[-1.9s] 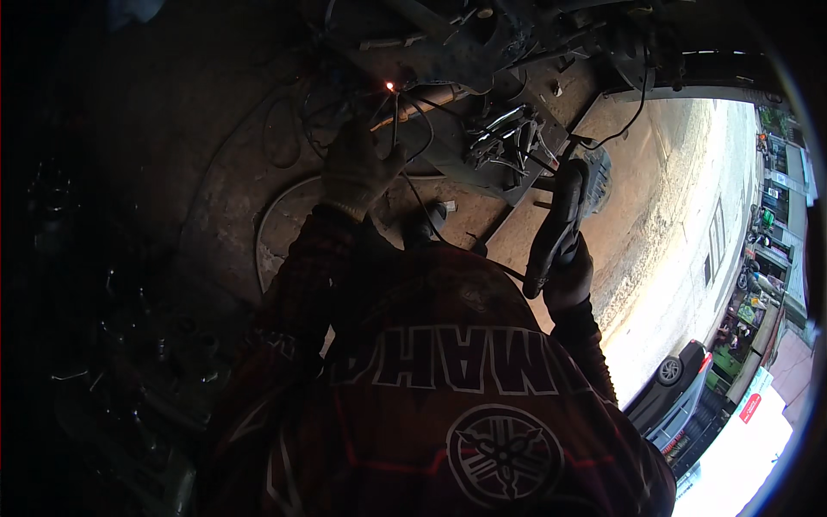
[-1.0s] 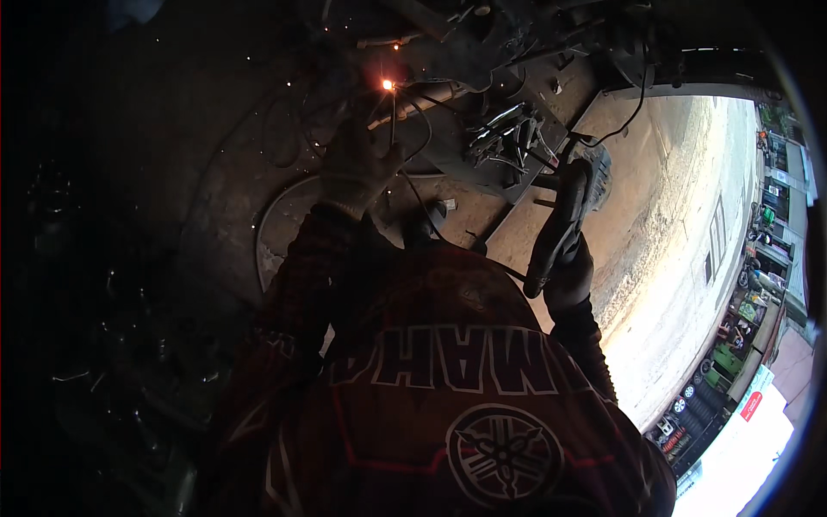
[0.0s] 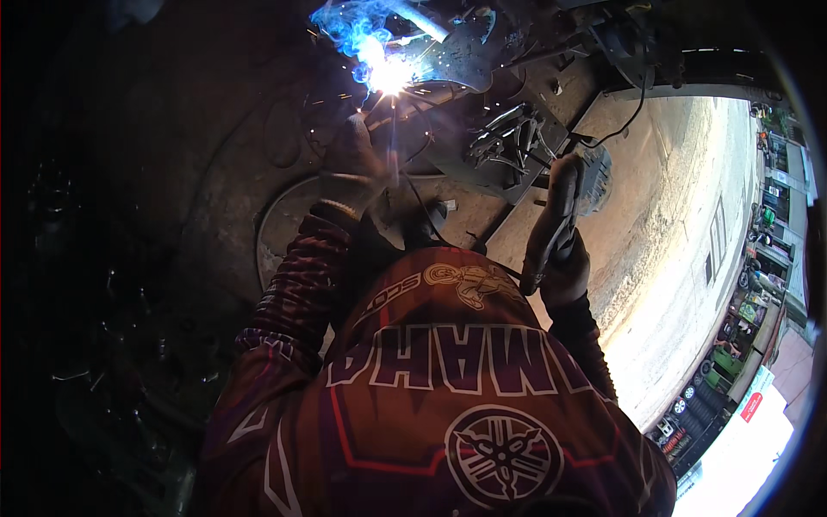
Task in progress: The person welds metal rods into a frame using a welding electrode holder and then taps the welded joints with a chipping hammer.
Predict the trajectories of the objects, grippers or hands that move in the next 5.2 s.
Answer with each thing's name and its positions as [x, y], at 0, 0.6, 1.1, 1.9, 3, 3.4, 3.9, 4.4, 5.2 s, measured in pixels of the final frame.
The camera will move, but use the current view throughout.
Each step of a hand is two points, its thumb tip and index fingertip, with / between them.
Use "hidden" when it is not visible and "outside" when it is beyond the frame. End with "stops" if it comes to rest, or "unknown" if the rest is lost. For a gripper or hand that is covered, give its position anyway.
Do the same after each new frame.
black welding electrode holder: [558, 209] [561, 212] [557, 210] [567, 195] [582, 129] [577, 132] [582, 96] [580, 116] [575, 113]
curved metal rod frame: [372, 114] [372, 115] [372, 113] [385, 100] [408, 43] [401, 45] [406, 34] [411, 24] hidden
left hand: [393, 146]/[367, 118] [400, 146]/[373, 104] [397, 145]/[362, 112] [416, 129]/[386, 88] [428, 76]/[413, 46] [426, 78]/[404, 39] [435, 46]/[413, 13] [435, 53]/[417, 16] [432, 60]/[406, 30]
right hand: [538, 250]/[548, 239] [535, 250]/[550, 238] [536, 249]/[546, 240] [543, 233]/[557, 222] [561, 167]/[573, 156] [556, 168]/[569, 159] [570, 129]/[575, 116] [562, 147]/[574, 140] [566, 146]/[569, 137]

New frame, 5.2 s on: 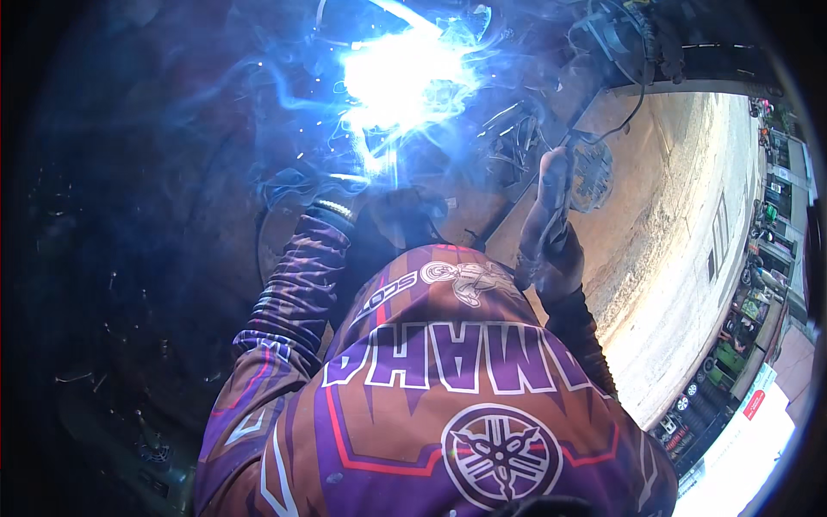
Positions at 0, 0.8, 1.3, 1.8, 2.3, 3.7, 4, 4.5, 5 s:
black welding electrode holder: [549, 204] [557, 199] [548, 199] [559, 195] [564, 197] [544, 193] [539, 193] stops
left hand: [397, 149]/[367, 115] [405, 143]/[380, 108] [395, 144]/[372, 105] [397, 136]/[358, 99] [392, 139]/[356, 104] [390, 144]/[364, 103] [387, 144]/[359, 100] [388, 142]/[357, 99] [386, 134]/[360, 108]
right hand: [535, 245]/[540, 232] [536, 235]/[546, 225] [529, 241]/[540, 222] [530, 234]/[541, 218] [532, 231]/[544, 214] [522, 230]/[531, 213] [515, 234]/[528, 214] stops

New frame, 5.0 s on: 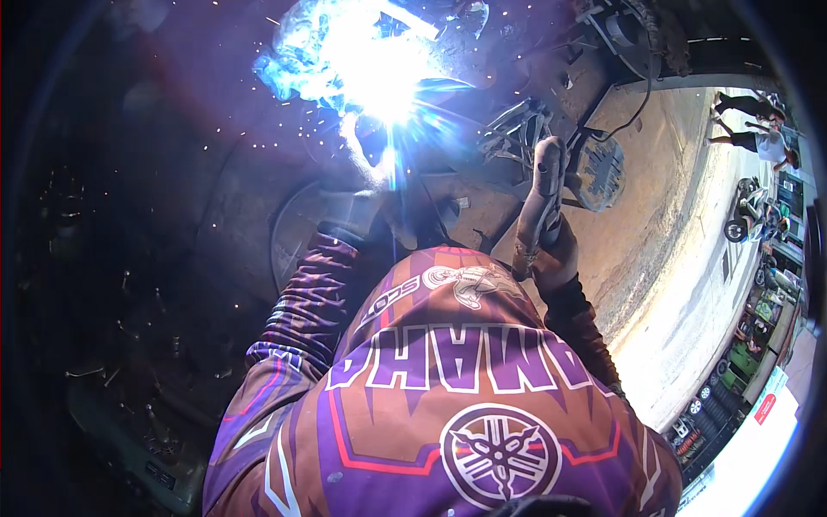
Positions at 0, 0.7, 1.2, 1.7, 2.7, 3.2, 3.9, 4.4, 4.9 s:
black welding electrode holder: [543, 193] [544, 196] [539, 192] [572, 194] [599, 198] [596, 206] [600, 236] [612, 212] [611, 216]
curved metal rod frame: [368, 120] [368, 121] [367, 122] [371, 120] [372, 85] [353, 31] outside outside outside
left hand: [389, 141]/[361, 115] [387, 151]/[357, 107] [389, 148]/[354, 111] [397, 145]/[368, 110] [384, 140]/[355, 78] [359, 93]/[342, 15] outside outside outside
right hand: [523, 239]/[533, 214] [520, 240]/[533, 219] [521, 238]/[531, 215] [541, 228]/[551, 206] [564, 222]/[573, 204] [562, 226]/[575, 210] [565, 244]/[575, 233] [581, 221]/[586, 213] [580, 227]/[589, 217]

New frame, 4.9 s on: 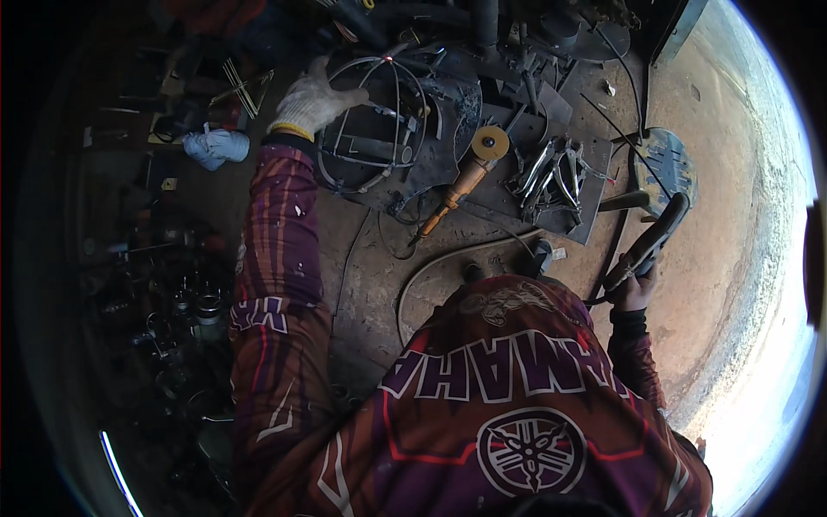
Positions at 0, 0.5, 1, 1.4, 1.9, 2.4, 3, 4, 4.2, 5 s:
black welding electrode holder: [656, 233] [657, 243] [655, 235] [650, 253] [650, 252] [717, 101] outside hidden hidden hidden
curved metal rod frame: [372, 112] [352, 104] [326, 141] [327, 159] [327, 156] [320, 177] [335, 216] [358, 235] [367, 238] [397, 242]
metal chipping hammer: hidden hidden hidden hidden hidden hidden hidden [426, 56] [434, 63] [484, 113]
left hand: [359, 95]/[320, 58] [320, 105]/[295, 74] [264, 182]/[268, 163] [282, 194]/[278, 171] [282, 212]/[280, 192] [302, 221]/[292, 201] [323, 256]/[304, 246] [353, 267]/[334, 263] [360, 263]/[342, 263] [394, 271]/[390, 264]
right hand: [625, 260]/[634, 244] [626, 267]/[634, 253] [624, 259]/[630, 249] [616, 275]/[624, 262] [621, 275]/[629, 263] [678, 117]/[683, 108] outside [427, 71]/[441, 74] [413, 79]/[431, 75] [504, 166]/[502, 175]

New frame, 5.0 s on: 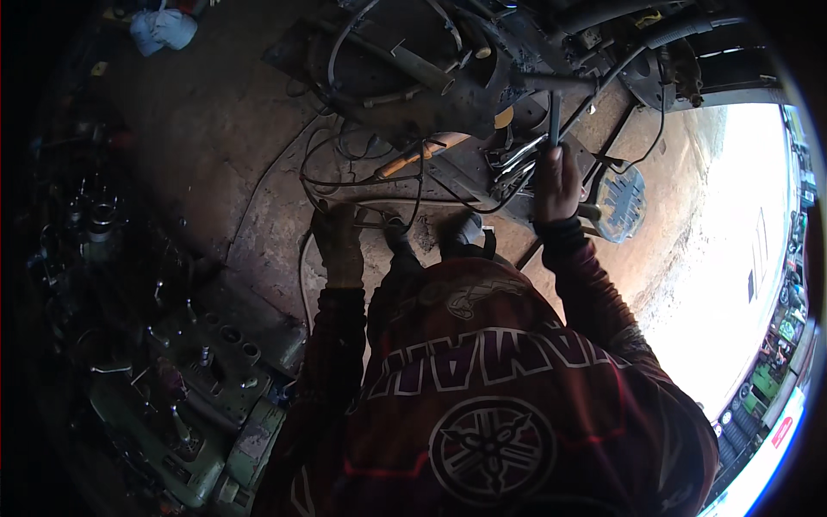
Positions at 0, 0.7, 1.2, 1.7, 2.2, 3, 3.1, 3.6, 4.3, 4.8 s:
curved metal rod frame: [363, 178] [372, 166] [373, 165] [373, 164] [372, 163] [368, 166] [369, 167] [369, 168] [376, 167] [379, 167]
metal chipping hammer: [556, 93] [463, 141] [474, 139] [467, 138] [479, 144] [465, 156] [461, 151] [445, 145] [458, 150] [463, 153]
left hand: [351, 212]/[347, 202] [364, 203]/[361, 186] [365, 203]/[363, 184] [363, 207]/[361, 186] [366, 202]/[361, 183] [377, 204]/[368, 185] [377, 205]/[367, 185] [375, 211]/[363, 192] [390, 217]/[378, 196] [395, 217]/[382, 197]
right hand: [553, 151]/[538, 155] [467, 196]/[473, 185] [476, 188]/[483, 184] [469, 187]/[476, 181] [479, 197]/[486, 188] [473, 207]/[479, 201] [469, 205]/[476, 195] [462, 200]/[462, 191] [466, 207]/[461, 195] [461, 208]/[463, 201]

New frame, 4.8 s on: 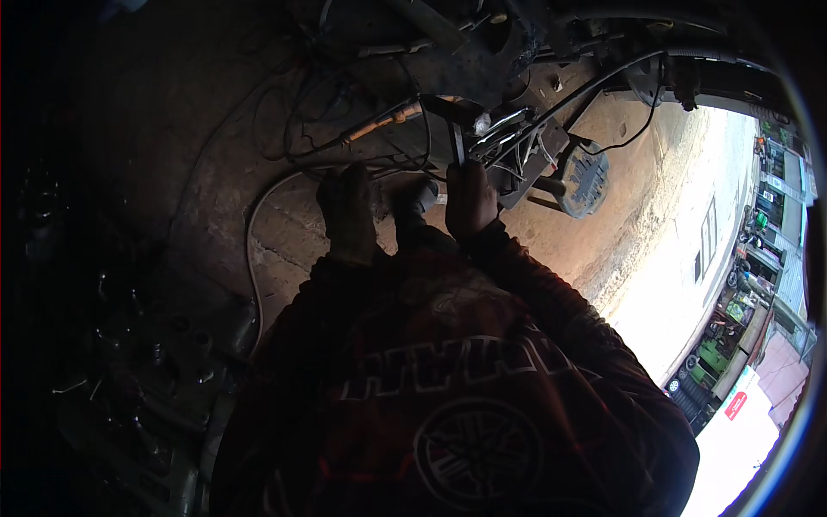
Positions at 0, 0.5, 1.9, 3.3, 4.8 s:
metal chipping hammer: [455, 119] [470, 121] [444, 75] [416, 136] [434, 149]
left hand: [371, 184]/[356, 161] [371, 183]/[362, 161] [349, 157]/[332, 153] [333, 157]/[312, 148] [343, 164]/[306, 157]
right hand: [448, 177]/[450, 171] [458, 188]/[453, 172] [482, 144]/[483, 136] [491, 144]/[487, 131] [496, 170]/[490, 149]

